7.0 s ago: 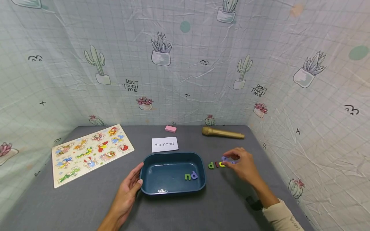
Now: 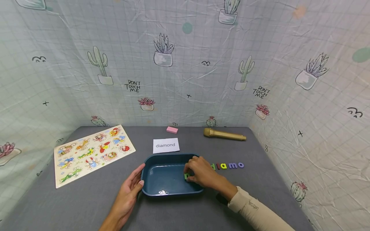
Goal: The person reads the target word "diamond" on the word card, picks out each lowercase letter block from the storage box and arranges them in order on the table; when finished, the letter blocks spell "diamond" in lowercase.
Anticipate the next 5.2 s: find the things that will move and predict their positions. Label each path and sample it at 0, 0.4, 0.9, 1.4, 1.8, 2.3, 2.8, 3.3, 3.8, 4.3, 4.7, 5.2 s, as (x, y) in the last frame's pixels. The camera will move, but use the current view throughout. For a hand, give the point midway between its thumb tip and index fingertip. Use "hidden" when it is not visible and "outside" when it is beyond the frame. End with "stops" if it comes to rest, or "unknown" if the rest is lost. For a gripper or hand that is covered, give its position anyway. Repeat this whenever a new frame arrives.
green letter n: (187, 176) (189, 172) (196, 166) (207, 164) (216, 165) (228, 165) (240, 162) (245, 161) (248, 160) (248, 160) (248, 163) (248, 163)
right hand: (184, 178) (187, 174) (195, 168) (205, 167) (215, 167) (227, 167) (238, 164) (243, 162) (246, 162) (246, 161) (247, 164) (246, 165)

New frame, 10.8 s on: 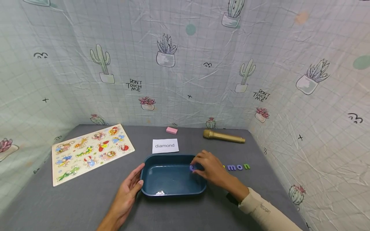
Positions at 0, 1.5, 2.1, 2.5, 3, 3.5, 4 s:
purple letter d: (193, 168) (227, 161) (238, 160) (246, 161) (251, 161) (254, 164) (256, 165)
right hand: (191, 170) (226, 163) (237, 162) (246, 162) (250, 163) (253, 165) (255, 167)

